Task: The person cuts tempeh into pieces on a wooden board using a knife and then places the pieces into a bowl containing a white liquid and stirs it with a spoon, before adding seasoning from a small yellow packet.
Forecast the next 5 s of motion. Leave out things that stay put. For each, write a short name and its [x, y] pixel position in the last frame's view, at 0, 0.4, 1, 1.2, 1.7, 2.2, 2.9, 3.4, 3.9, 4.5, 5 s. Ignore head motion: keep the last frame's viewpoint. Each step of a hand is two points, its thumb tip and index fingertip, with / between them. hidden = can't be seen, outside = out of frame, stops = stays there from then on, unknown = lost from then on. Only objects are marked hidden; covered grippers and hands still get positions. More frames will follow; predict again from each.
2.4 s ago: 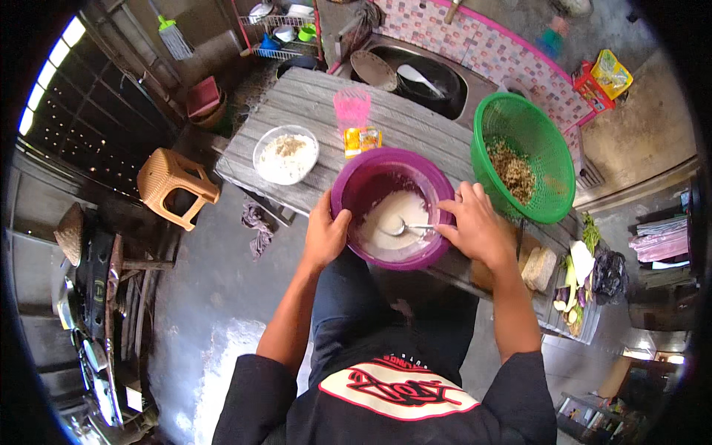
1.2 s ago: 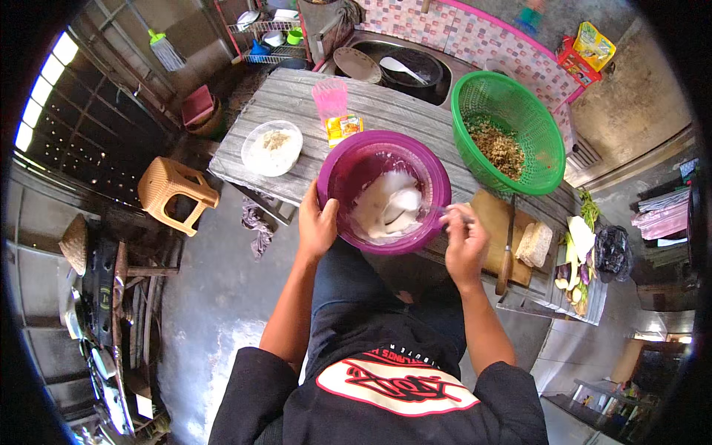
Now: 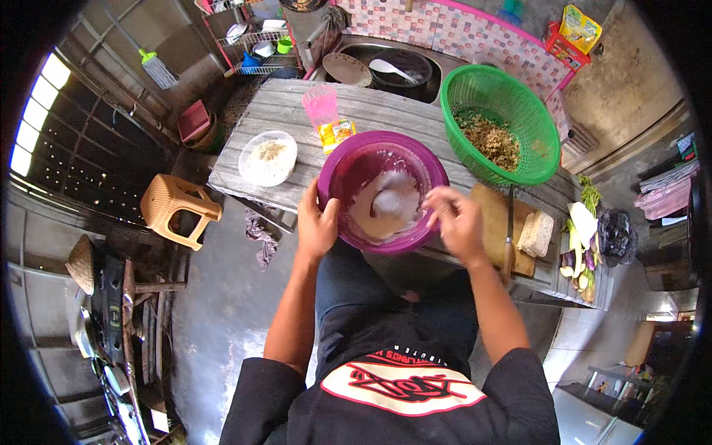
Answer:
metal spoon: [409, 202] [412, 185] [428, 185] [427, 221] [414, 197] [422, 187] [408, 203] [431, 193] [395, 213] [414, 230] [379, 234]
left hand: [334, 200]/[324, 174] [331, 201]/[325, 175] [330, 202]/[323, 178] [332, 203]/[326, 178] [326, 183]/[331, 171] [328, 184]/[328, 171] [329, 182]/[329, 171] [325, 185]/[327, 175] [327, 184]/[328, 173] [331, 193]/[328, 178] [327, 194]/[324, 182]
right hand: [440, 189]/[432, 189] [432, 187]/[425, 184] [441, 193]/[437, 191] [442, 216]/[438, 214] [426, 195]/[421, 195] [436, 182]/[433, 183] [430, 202]/[425, 202] [443, 193]/[439, 189] [408, 220]/[404, 214] [426, 227]/[421, 227] [406, 251]/[396, 241]

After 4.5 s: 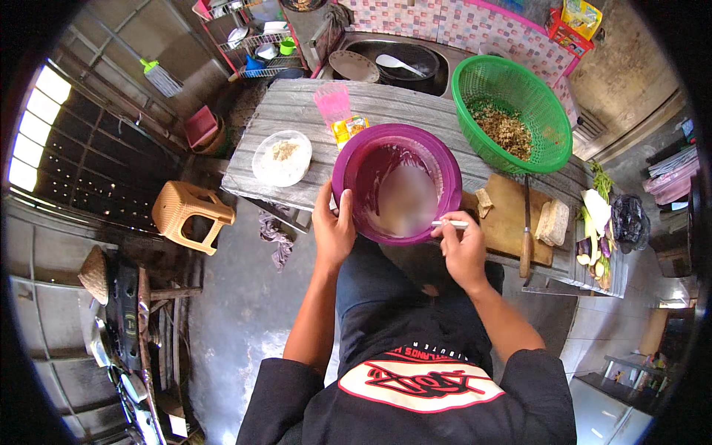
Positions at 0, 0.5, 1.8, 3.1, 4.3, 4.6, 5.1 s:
metal spoon: [432, 224] [398, 229] [434, 219] [444, 190] [432, 200] [434, 214] [446, 177]
right hand: [444, 220]/[439, 221] [426, 245]/[415, 235] [452, 217]/[450, 217] [467, 204]/[464, 198] [458, 220]/[453, 215] [447, 221]/[442, 213] [466, 190]/[457, 187]

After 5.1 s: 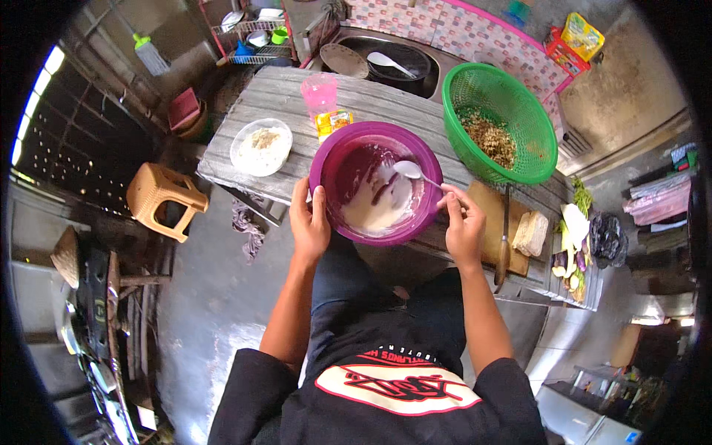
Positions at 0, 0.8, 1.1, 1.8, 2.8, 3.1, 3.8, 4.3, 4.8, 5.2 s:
purple plastic bowl: [376, 184] [373, 186] [374, 186] [370, 185] [375, 185] [381, 184] [385, 186] [349, 186] [366, 189] [366, 189]
metal spoon: [428, 180] [428, 214] [379, 226] [440, 198] [383, 215] [414, 193] [419, 212] [407, 202] stops
left hand: [320, 188]/[321, 178] [317, 192]/[315, 176] [323, 195]/[319, 181] [319, 197]/[317, 187] [320, 194]/[317, 175] [329, 193]/[324, 173] [332, 195]/[328, 180] [308, 205]/[299, 188] [433, 249]/[448, 239] [462, 227]/[468, 199]
right hand: [448, 194]/[439, 191] [440, 215]/[439, 216] [407, 229]/[396, 231] [471, 238]/[464, 222] [413, 212]/[403, 214] [463, 193]/[446, 191] [436, 213]/[428, 210] [408, 205]/[409, 194] [484, 236]/[487, 226] [497, 265]/[501, 254]

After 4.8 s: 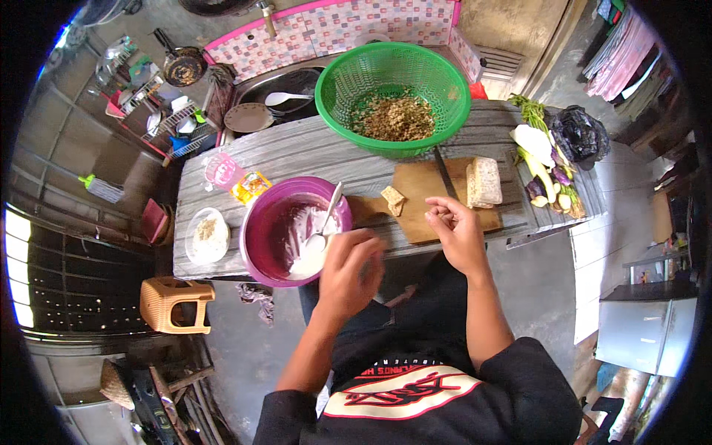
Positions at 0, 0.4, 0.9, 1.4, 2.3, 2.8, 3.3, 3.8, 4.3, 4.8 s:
purple plastic bowl: [296, 231] [296, 231] [296, 231] [296, 231] [308, 225] stops
metal spoon: [327, 217] [327, 217] [327, 217] [327, 217] [327, 217] [327, 217] [327, 217] [327, 217] [327, 217] [334, 230]
small tempeh slice: [396, 208] [395, 209] [394, 209] [411, 216] [303, 253] [312, 258] [311, 247] [305, 260] [299, 274] [299, 274]
left hand: [375, 257]/[379, 243] [409, 214]/[400, 185] [397, 211]/[394, 192] [404, 218]/[399, 209] [282, 261]/[276, 259] [280, 267]/[265, 253] stops
right hand: [427, 215]/[428, 203] [457, 235]/[457, 222] [441, 234]/[441, 222] [420, 231]/[423, 210] [322, 245]/[318, 237] [326, 246]/[323, 241] [324, 242]/[320, 236] [311, 261]/[303, 257] [370, 206]/[375, 190] [353, 208]/[363, 199]

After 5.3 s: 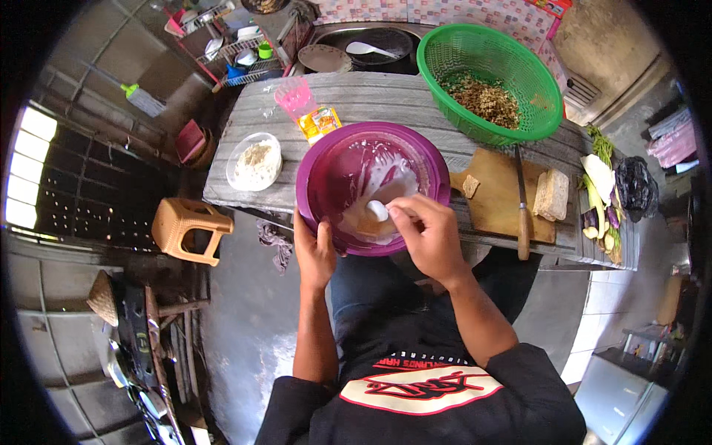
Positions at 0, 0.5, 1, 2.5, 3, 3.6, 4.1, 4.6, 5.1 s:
purple plastic bowl: [374, 188] [385, 182] [386, 183] [387, 182] [387, 182] [380, 181] [372, 184] [362, 183] [370, 181]
metal spoon: [393, 212] [429, 217] [407, 216] [420, 215] [429, 216] [401, 220] [422, 191] [414, 185] [414, 185]
left hand: [322, 218]/[311, 198] [335, 205]/[328, 187] [337, 204]/[325, 186] [336, 206]/[322, 189] [336, 204]/[321, 189] [332, 205]/[323, 193] [325, 207]/[313, 193] [319, 202]/[303, 189] [385, 196]/[379, 166]
right hand: [393, 212]/[393, 207] [442, 210]/[439, 210] [424, 222]/[421, 214] [439, 216]/[431, 211] [443, 211]/[435, 213] [420, 225]/[413, 215] [433, 195]/[429, 188] [475, 190]/[477, 172] [459, 193]/[468, 184]

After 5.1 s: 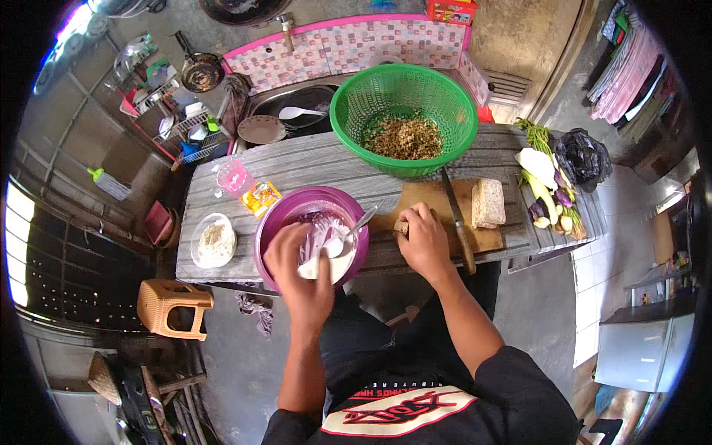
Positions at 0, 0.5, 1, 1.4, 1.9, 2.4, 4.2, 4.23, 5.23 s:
metal spoon: [352, 230] [352, 230] [352, 230] [352, 230] [352, 230] [352, 230] [363, 250] [364, 247] [353, 240]
small tempeh slice: [400, 227] [431, 233] [430, 244] [348, 268] [331, 263] [327, 265] [327, 265] [327, 265] hidden
small tempeh slice: hidden hidden [426, 244] [299, 274] [304, 274] [304, 274] hidden hidden hidden
left hand: [321, 253]/[307, 229] [420, 247]/[421, 225] [423, 253]/[419, 244] [293, 280]/[284, 270] [300, 283]/[278, 264] [291, 281]/[262, 264] stops
right hand: [398, 229]/[404, 219] [438, 232]/[432, 230] [434, 247]/[432, 239] [357, 268]/[354, 261] [334, 260]/[329, 253] [397, 236]/[416, 203] [389, 229]/[382, 236] [390, 228]/[382, 235] [383, 231]/[378, 230]

